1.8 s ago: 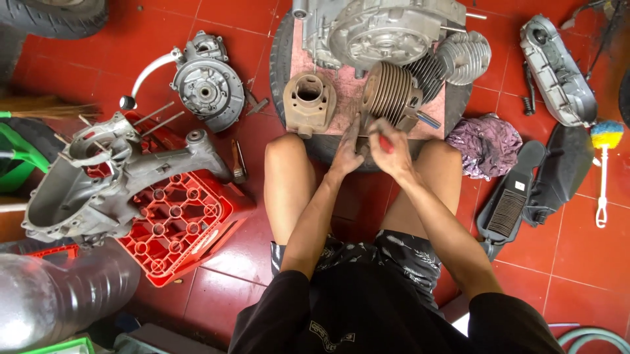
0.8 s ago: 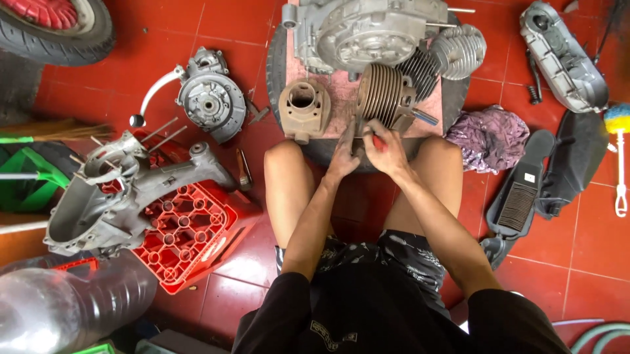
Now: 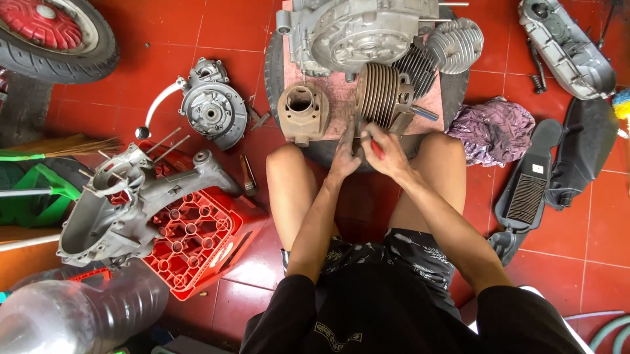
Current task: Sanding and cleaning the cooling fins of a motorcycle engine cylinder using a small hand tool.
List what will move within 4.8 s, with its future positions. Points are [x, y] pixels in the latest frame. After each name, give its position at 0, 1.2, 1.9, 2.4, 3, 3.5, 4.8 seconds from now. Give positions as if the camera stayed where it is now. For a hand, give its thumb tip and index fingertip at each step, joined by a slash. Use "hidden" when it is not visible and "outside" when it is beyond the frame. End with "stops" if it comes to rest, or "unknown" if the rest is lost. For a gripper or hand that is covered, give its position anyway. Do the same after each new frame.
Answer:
red-handled hand tool: [376, 148] [370, 165] [369, 165] [365, 158] [366, 160] [378, 146] [409, 118]
left hand: [359, 152]/[353, 120] [350, 142]/[348, 120] [354, 143]/[353, 125] [357, 146]/[351, 122] [355, 143]/[353, 122] [352, 147]/[350, 123] [353, 149]/[351, 121]
right hand: [365, 133]/[362, 137] [359, 151]/[360, 152] [363, 147]/[361, 146] [360, 146]/[361, 144] [360, 142]/[361, 141] [372, 132]/[370, 134] [389, 115]/[386, 116]

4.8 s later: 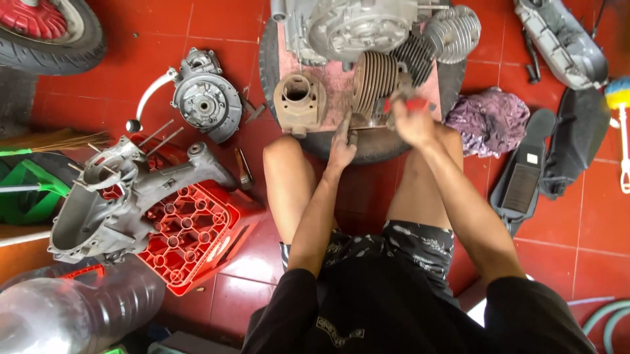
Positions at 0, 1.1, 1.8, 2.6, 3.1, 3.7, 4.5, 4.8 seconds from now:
red-handled hand tool: [411, 105] [423, 128] [402, 100] [430, 105] [415, 92] [411, 77] [421, 60] [427, 62]
brown finned engine cylinder with side port: [380, 88] [383, 84] [377, 91] [383, 89] [377, 100] stops
left hand: [353, 137]/[350, 109] [356, 107]/[351, 98] [371, 84]/[360, 77] [377, 105]/[364, 94] [373, 88]/[357, 77] [367, 64]/[362, 87] [364, 72]/[366, 89] [364, 73]/[365, 87]
right hand: [390, 102]/[387, 104] [406, 115]/[401, 125] [412, 84]/[406, 73] [426, 114]/[426, 102] [404, 96]/[410, 87] [399, 82]/[408, 81] [400, 64]/[402, 73] [400, 72]/[398, 83]

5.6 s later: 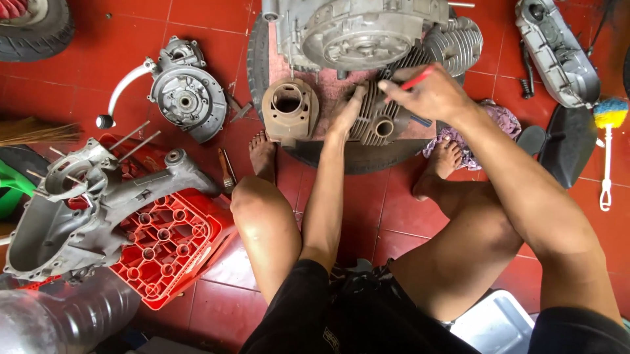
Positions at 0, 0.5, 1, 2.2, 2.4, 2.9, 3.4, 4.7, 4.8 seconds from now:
red-handled hand tool: [413, 82] [396, 86] [396, 83] [394, 89] [392, 95] [393, 91] [397, 82] [387, 97] [393, 80]
right hand: [383, 93]/[391, 109] [377, 94]/[379, 92] [371, 97]/[379, 110] [370, 99]/[368, 110] [372, 103]/[368, 113] [368, 105]/[368, 115] [373, 98]/[371, 108] [369, 107]/[368, 112] [367, 103]/[369, 109]

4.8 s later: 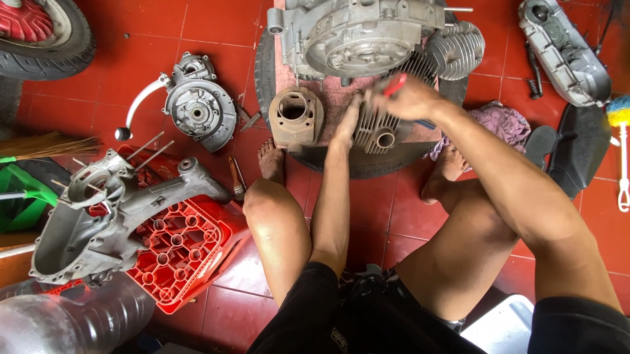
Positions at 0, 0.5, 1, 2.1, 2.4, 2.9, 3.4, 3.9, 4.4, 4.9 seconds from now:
red-handled hand tool: [394, 86] [399, 88] [404, 115] [413, 100] [437, 95] [423, 97] [421, 93] [425, 91] [398, 86] [381, 78]
brown finned engine cylinder with side port: [378, 125] [380, 124] [384, 114] [388, 119] [384, 113] [385, 114] [387, 110] [387, 112] [386, 117] [386, 119]
left hand: [367, 97]/[363, 108] [366, 98]/[366, 104] [372, 78]/[365, 92] [372, 86]/[364, 103] [366, 85]/[361, 101] [376, 83]/[370, 94] [372, 86]/[369, 99] [366, 85]/[370, 97] stops
right hand: [369, 108]/[371, 114] [376, 92]/[378, 101] [387, 116]/[380, 101] [391, 99]/[394, 85] [408, 99]/[402, 92] [397, 110]/[396, 107] [399, 107]/[395, 106] [403, 95]/[405, 96] [383, 95]/[398, 107] [380, 97]/[387, 97]

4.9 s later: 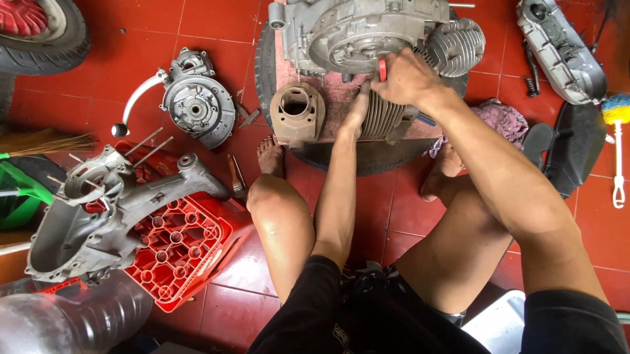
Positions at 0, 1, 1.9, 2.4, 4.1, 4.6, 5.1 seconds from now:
red-handled hand tool: [382, 70] [394, 80] [401, 83] [401, 82] [400, 90] [406, 85] [407, 85]
left hand: [366, 83]/[373, 89] [378, 75]/[370, 87] [379, 69]/[371, 81] [367, 80]/[372, 79] [375, 77]/[370, 82] [364, 83]/[369, 81] [363, 86]/[368, 84]
right hand: [381, 89]/[388, 89] [372, 96]/[388, 99] [386, 91]/[383, 91] [389, 80]/[386, 78] [385, 102]/[384, 103] [388, 97]/[381, 102] [387, 97]/[382, 101]

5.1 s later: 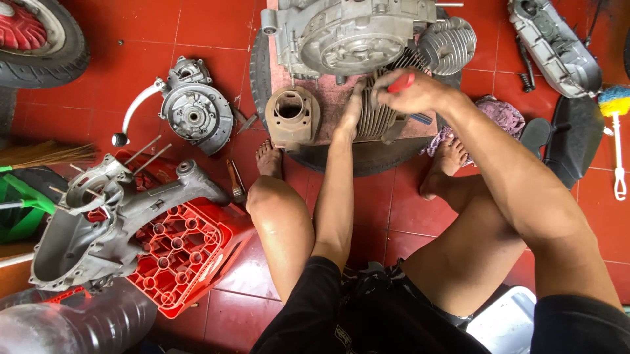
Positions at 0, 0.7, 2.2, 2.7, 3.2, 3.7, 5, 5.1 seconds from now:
red-handled hand tool: [400, 84] [414, 81] [400, 114] [392, 145] [395, 152] [391, 148] [394, 140] [410, 118]
brown finned engine cylinder with side port: [379, 110] [378, 109] [376, 103] [381, 102] [377, 104] [377, 103] [376, 95] [374, 99]
left hand: [358, 87]/[364, 84] [368, 78]/[361, 89] [362, 78]/[356, 92] [366, 75]/[361, 89] [361, 81]/[352, 93] [362, 80]/[354, 91] [362, 95]/[357, 102] [362, 97]/[357, 103]
right hand: [381, 97]/[376, 101] [394, 90]/[389, 93] [394, 115]/[376, 100] [381, 144]/[381, 138] [375, 129]/[376, 143] [381, 144]/[382, 134] [380, 134]/[383, 134] [390, 119]/[385, 118]

